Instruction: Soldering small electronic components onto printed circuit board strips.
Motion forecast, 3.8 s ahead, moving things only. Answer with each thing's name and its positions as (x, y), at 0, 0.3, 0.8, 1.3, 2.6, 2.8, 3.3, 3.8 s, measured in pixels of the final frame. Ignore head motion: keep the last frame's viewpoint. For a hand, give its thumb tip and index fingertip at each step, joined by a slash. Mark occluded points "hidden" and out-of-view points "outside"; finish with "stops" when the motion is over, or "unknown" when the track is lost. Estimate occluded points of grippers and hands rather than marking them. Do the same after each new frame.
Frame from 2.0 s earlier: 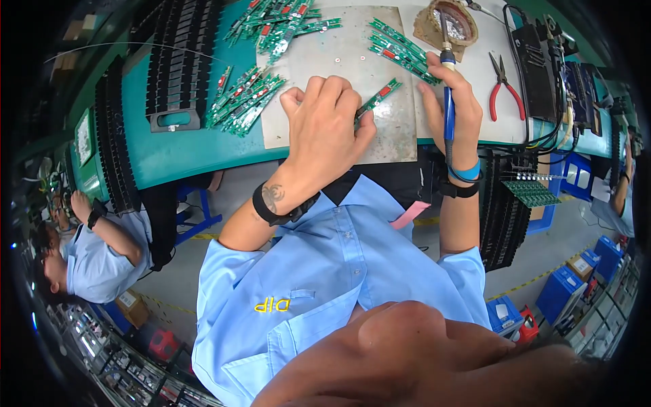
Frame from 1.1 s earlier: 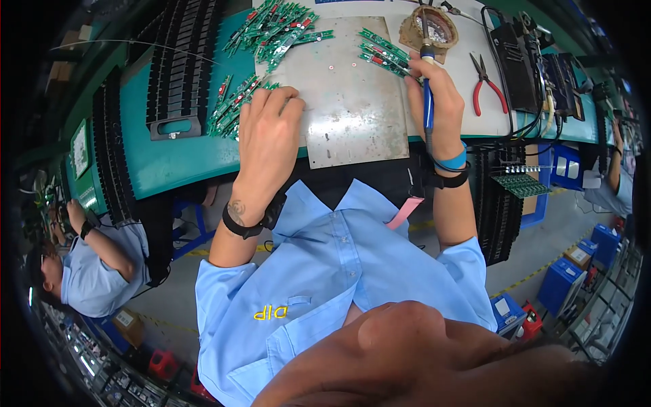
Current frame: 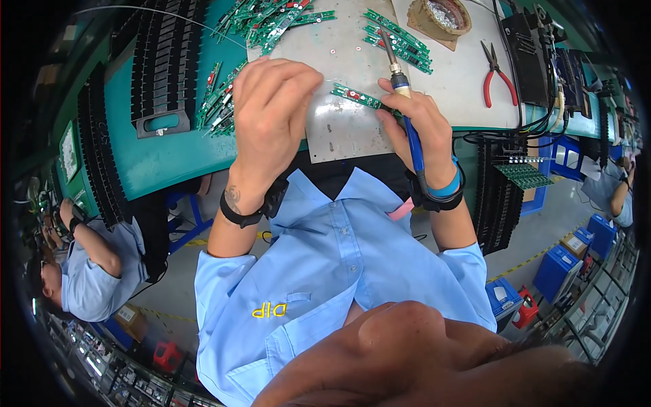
blue-handled soldering iron: (406, 112) (407, 106) (434, 71) (413, 88) (406, 96) (410, 95) (422, 112) (425, 140)
thin solder wire: (183, 17) (160, 58) (167, 20) (150, 52) (171, 54) (175, 71) (181, 68) (180, 78)
green circuit board strip: (366, 100) (368, 99) (345, 99) (302, 92) (254, 118) stops
green circuit board strip: (397, 51) (397, 51) (396, 51) (369, 85) (364, 88) (368, 85) (371, 96) (373, 95)
left hand: (309, 85)/(313, 79) (330, 100)/(330, 93) (363, 110)/(351, 99) (312, 121)/(311, 113) (338, 100)/(330, 84) (335, 95)/(332, 87) (335, 101)/(337, 89) (325, 101)/(336, 84)
right hand: (384, 113)/(386, 99) (381, 112)/(386, 97) (413, 67)/(420, 50) (392, 90)/(397, 67) (383, 96)/(384, 77) (387, 95)/(388, 77) (393, 119)/(399, 100) (409, 138)/(415, 122)

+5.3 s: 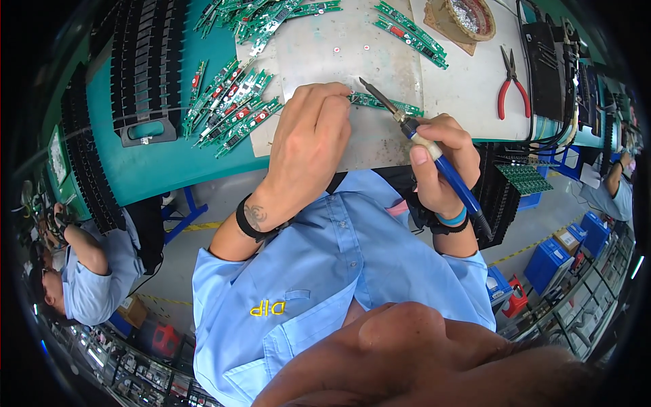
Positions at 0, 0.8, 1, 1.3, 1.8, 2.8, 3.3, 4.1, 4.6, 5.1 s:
blue-handled soldering iron: (430, 149) (432, 150) (432, 149) (434, 149) (480, 89) (424, 152) (452, 149) (448, 140) (447, 139) (452, 137)
thin solder wire: (163, 111) (161, 118) (161, 119) (161, 119) (150, 104) (158, 105) (163, 105) (164, 85) (162, 102) (123, 102)
left hand: (339, 114)/(344, 106) (338, 109)/(343, 101) (339, 113)/(342, 104) (339, 114)/(342, 106) (333, 113)/(336, 105) (333, 125)/(327, 121) (348, 101)/(343, 99) (355, 101)/(358, 99) stops
right hand: (411, 146)/(421, 128) (415, 147)/(424, 130) (414, 147)/(423, 130) (416, 147)/(425, 130) (458, 81)/(469, 68) (399, 146)/(419, 130) (438, 149)/(450, 128) (443, 132)/(445, 125) (440, 133)/(442, 125) (443, 128)/(444, 120)

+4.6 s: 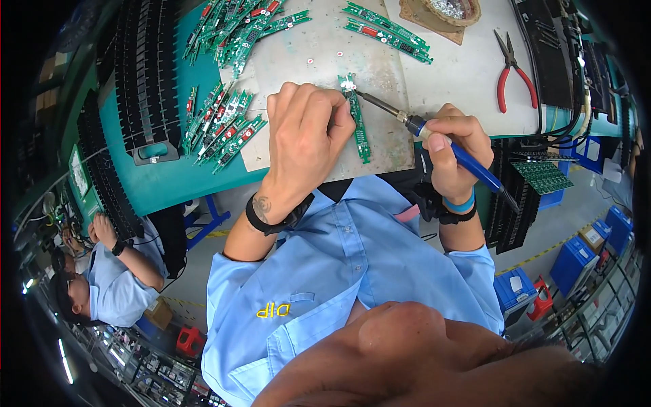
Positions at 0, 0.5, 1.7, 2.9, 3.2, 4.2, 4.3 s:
blue-handled soldering iron: (437, 139) (444, 136) (479, 94) (472, 116) (457, 166) (440, 168) (439, 168)
thin solder wire: (158, 129) (127, 130) (158, 21) (119, 126) (151, 95) (163, 155) (162, 155)
green circuit board strip: (357, 118) (357, 118) (353, 105) stops
left hand: (340, 107)/(340, 106) (343, 107)/(340, 105) (372, 106)/(360, 92) (333, 112)/(325, 107) (350, 120)/(353, 116) (355, 123)/(355, 122) (355, 123)/(355, 123)
right hand: (429, 133)/(432, 124) (432, 128)/(435, 118) (466, 80)/(471, 60) (461, 115)/(468, 95) (452, 162)/(455, 144) unknown

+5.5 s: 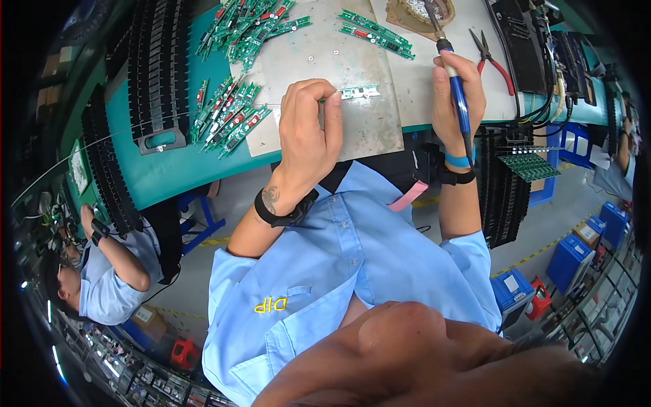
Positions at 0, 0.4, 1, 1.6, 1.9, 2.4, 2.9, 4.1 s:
blue-handled soldering iron: (454, 81) (454, 101) (428, 148) (422, 144) (433, 141) (430, 72) (415, 59) (421, 162)
thin solder wire: (168, 118) (175, 105) (179, 124) (177, 128) (171, 150) (162, 48) (130, 69) (170, 142)
green circuit board strip: (377, 42) (377, 42) (377, 42) (377, 42) (377, 42) (372, 37) (373, 48) (357, 92)
left hand: (336, 96)/(332, 90) (336, 115)/(336, 104) (342, 119)/(343, 113) (343, 118)/(343, 114) (342, 118)/(342, 114) (343, 106)/(339, 95) (279, 63)/(260, 52) (340, 115)/(342, 111)
right hand: (437, 69)/(445, 51) (439, 98)/(444, 77) (417, 147)/(423, 134) (411, 143)/(415, 133) (423, 136)/(425, 128) (410, 60)/(416, 48) (394, 61)/(393, 44) (406, 159)/(408, 145)

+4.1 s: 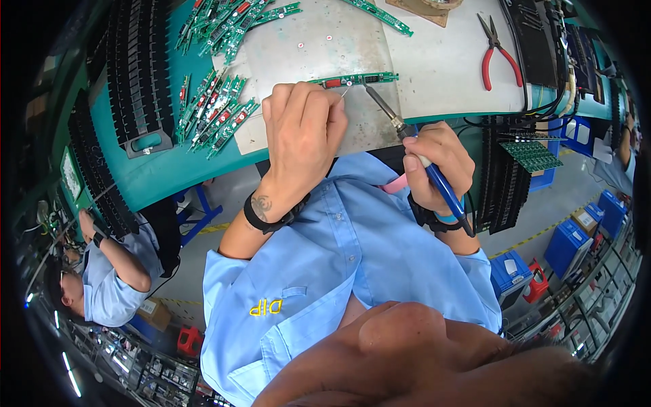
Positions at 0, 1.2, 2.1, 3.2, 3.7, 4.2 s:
blue-handled soldering iron: (422, 158) (409, 149) (452, 72) (428, 133) (422, 128) (438, 114)
thin solder wire: (153, 151) (151, 148) (151, 125) (156, 141) (156, 145) (155, 149)
green circuit board strip: (352, 80) (355, 81) (354, 80) (272, 5) stops
right hand: (406, 154)/(408, 140) (397, 144)/(397, 130) (420, 68)/(426, 48) (413, 124)/(415, 115) (407, 121)/(408, 113) (426, 101)/(428, 90)

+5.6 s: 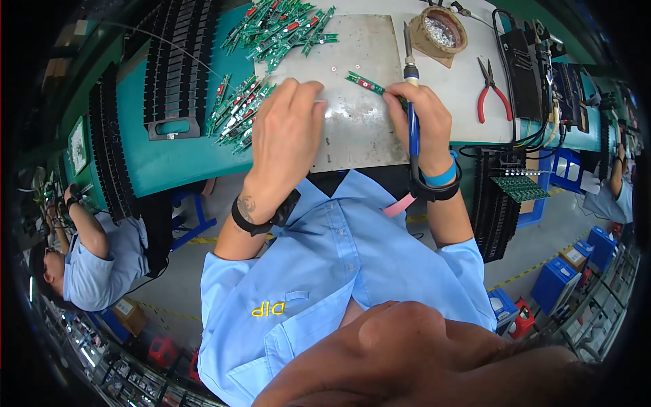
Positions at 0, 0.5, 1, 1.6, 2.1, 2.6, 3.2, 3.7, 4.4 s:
blue-handled soldering iron: (412, 104) (411, 106) (421, 112) (426, 105) (424, 105) (423, 105) (422, 103) (424, 106) (431, 107)
thin solder wire: (168, 43) (170, 80) hidden hidden hidden hidden hidden hidden hidden
green circuit board strip: (374, 88) (373, 88) (364, 107) (262, 128) hidden hidden hidden hidden hidden
bunch of green circuit board strips: (277, 31) (277, 31) (277, 31) (277, 31) (277, 31) (289, 17) (280, 16) (282, 16) (299, 17)
left hand: (318, 104)/(315, 87) (339, 116)/(337, 101) (345, 121)/(344, 111) (267, 142)/(234, 125) (307, 79)/(253, 25) (318, 50)/(254, 9) (286, 41)/(249, 8) (279, 37)/(257, 4) (282, 36)/(283, 4)
right hand: (391, 96)/(397, 85) (388, 103)/(393, 88) (387, 114)/(399, 97) (394, 98)/(405, 80) (392, 96)/(401, 78) (391, 100)/(401, 82) (391, 101)/(400, 83) (395, 99)/(402, 83) (400, 97)/(406, 81)

